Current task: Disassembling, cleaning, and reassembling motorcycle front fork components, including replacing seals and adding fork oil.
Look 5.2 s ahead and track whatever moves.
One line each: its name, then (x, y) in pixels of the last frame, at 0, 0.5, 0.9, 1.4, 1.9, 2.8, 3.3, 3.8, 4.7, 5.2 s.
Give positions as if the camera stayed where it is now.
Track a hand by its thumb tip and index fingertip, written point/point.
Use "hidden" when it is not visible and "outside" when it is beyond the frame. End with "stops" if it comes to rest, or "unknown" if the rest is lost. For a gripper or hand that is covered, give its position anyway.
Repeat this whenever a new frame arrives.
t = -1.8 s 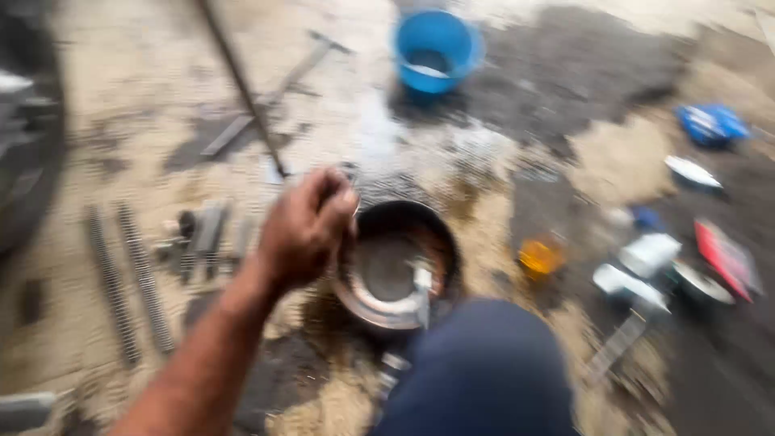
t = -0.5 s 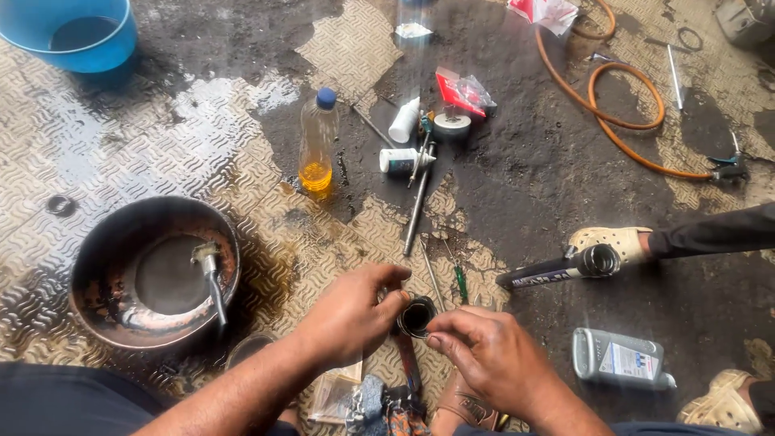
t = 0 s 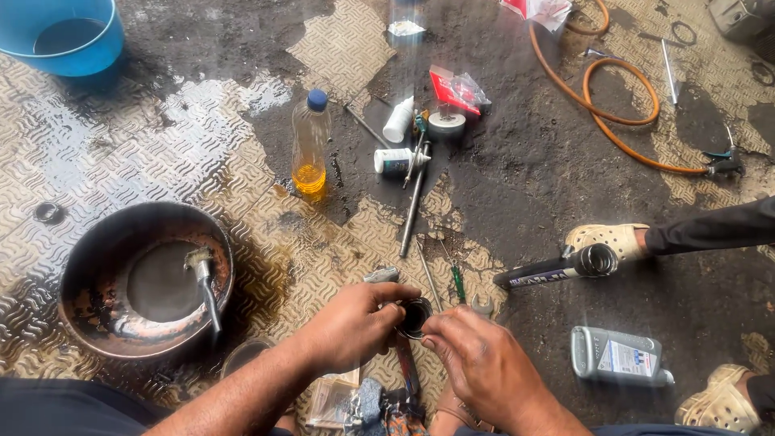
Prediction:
black fork outer tube with lettering: (413, 319) (412, 320) (414, 316) (412, 312) (405, 319) (407, 324) (420, 322) (422, 319) (421, 314) (427, 310)
thin wire retaining clip: (417, 325) (417, 330) (418, 327) (419, 314) (413, 324) (411, 318) (424, 316) (435, 317) (426, 320) (432, 310)
left hand: (396, 311)/(413, 299) (403, 314)/(416, 302) (404, 315)/(416, 296) (405, 334)/(417, 289) (401, 325)/(423, 301) (407, 330)/(426, 309) (407, 323)/(428, 306) (406, 310)/(427, 301) (418, 310)/(424, 294) (412, 309)/(430, 292)
right hand: (429, 341)/(431, 332) (430, 343)/(431, 333) (432, 334)/(432, 329) (429, 333)/(432, 317) (431, 319)/(433, 320) (422, 338)/(440, 325) (423, 342)/(444, 326) (440, 315)/(447, 311) (439, 322)/(434, 294) (427, 324)/(430, 284)

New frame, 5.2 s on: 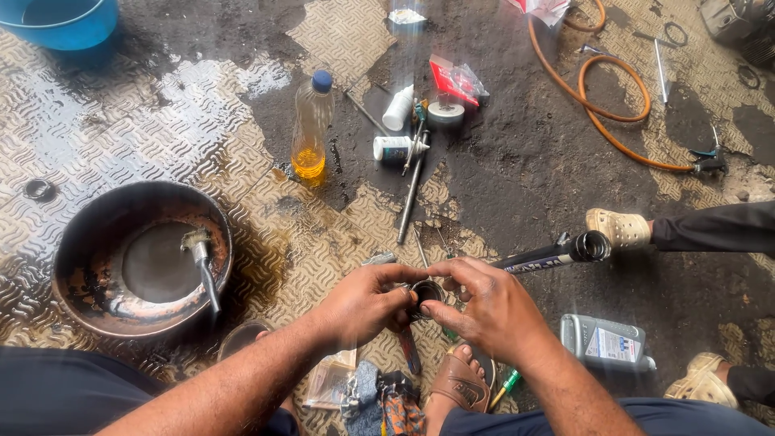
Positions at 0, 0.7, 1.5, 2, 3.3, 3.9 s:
black fork outer tube with lettering: (424, 298) (421, 298) (428, 293) (427, 293) (399, 273) (402, 265)
thin wire retaining clip: (430, 298) (451, 300) (437, 293) (436, 292) hidden hidden
left hand: (409, 297)/(427, 281) (416, 306)/(425, 272) (443, 318)/(430, 266) (444, 317)/(430, 267) (422, 300)/(405, 257) (410, 288)/(397, 245)
right hand: (425, 311)/(428, 272) (454, 306)/(451, 297) (450, 301)/(446, 276) (448, 303)/(446, 279) (461, 296)/(459, 253) (444, 317)/(447, 276)

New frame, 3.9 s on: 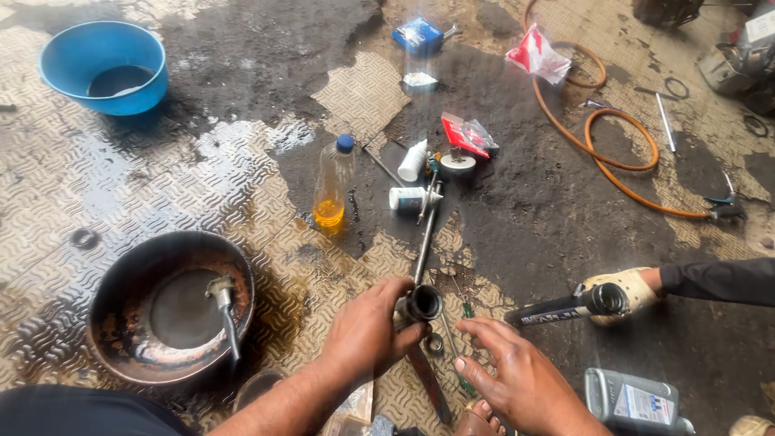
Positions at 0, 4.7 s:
left hand: (422, 331)/(410, 289) outside

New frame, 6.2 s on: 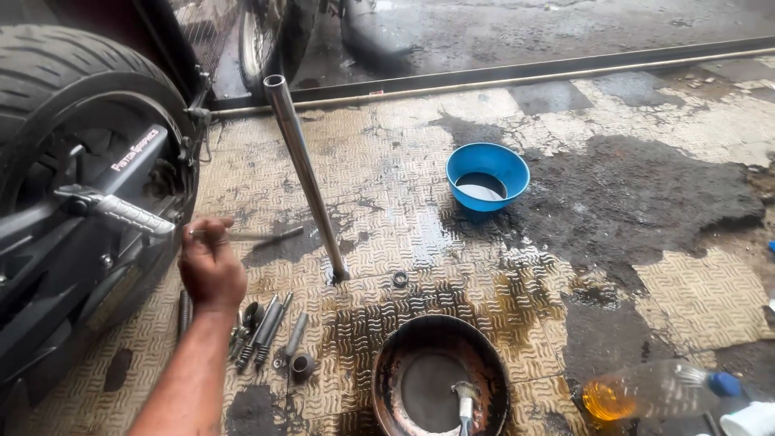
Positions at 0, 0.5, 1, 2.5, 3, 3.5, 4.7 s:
long steel T-handle rod: (248, 236) (240, 314) outside hidden outside (683, 427) (586, 312)
clear plastic bottle with blue cap and amber liquid: (656, 392) (656, 392) (656, 392) (656, 392) (656, 392) (628, 393) outside
left hand: (222, 220)/(221, 223) (160, 218)/(171, 238) unknown

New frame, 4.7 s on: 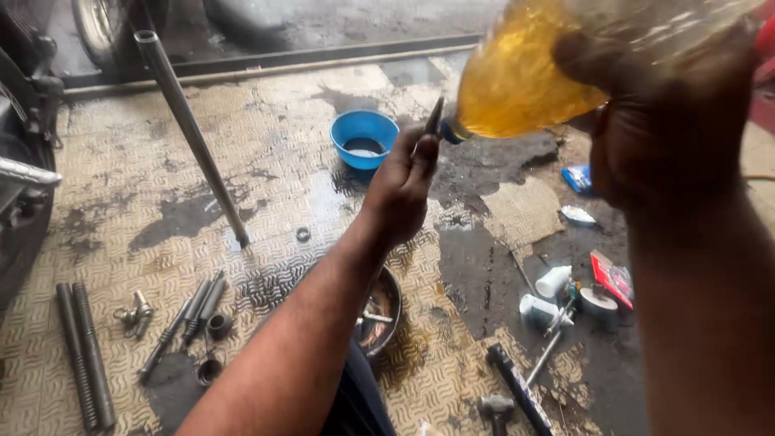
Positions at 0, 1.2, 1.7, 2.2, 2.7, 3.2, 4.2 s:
long steel T-handle rod: (418, 157) (377, 229) (375, 230) (377, 222) (385, 219) (393, 224) (391, 226)
clear plastic bottle with blue cap and amber liquid: (581, 61) (508, 118) (481, 176) (451, 225) (443, 255) (435, 272) (449, 270)
left hand: (430, 140)/(445, 139) (389, 139)/(395, 140) (383, 130)/(383, 136) (378, 129)/(379, 132) (380, 126)/(377, 133) (378, 122)/(379, 131) (368, 122)/(370, 133)
right hand: (599, 49)/outside (457, 133)/(476, 116) (428, 202)/(448, 180) (425, 240)/(435, 223) (431, 265)/(428, 256) (432, 283)/(431, 277) (448, 283)/(444, 280)

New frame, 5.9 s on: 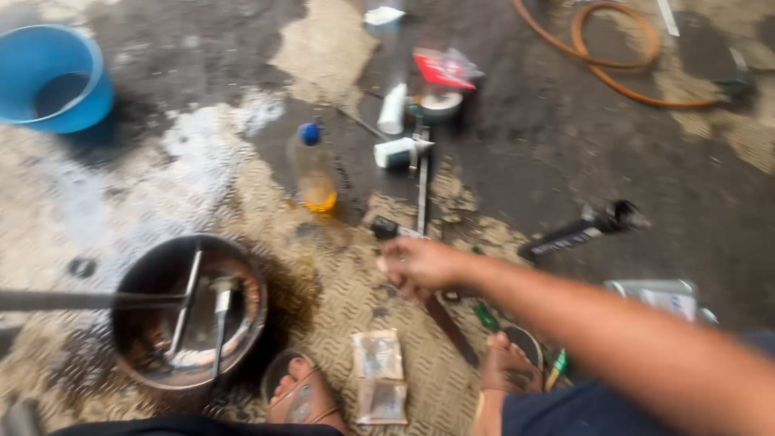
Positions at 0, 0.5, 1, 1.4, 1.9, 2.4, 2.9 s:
long steel T-handle rod: hidden hidden (398, 291) (391, 307) (354, 243) (400, 202) (278, 306)
blue-grey and orange patterned rag: hidden outside outside (526, 373) (354, 214) (365, 300) (368, 328)
right hand: (397, 254)/(399, 249) outside outside (671, 405)/(649, 386) (344, 241)/(361, 192) (364, 300)/(370, 270) (383, 349)/(379, 319)

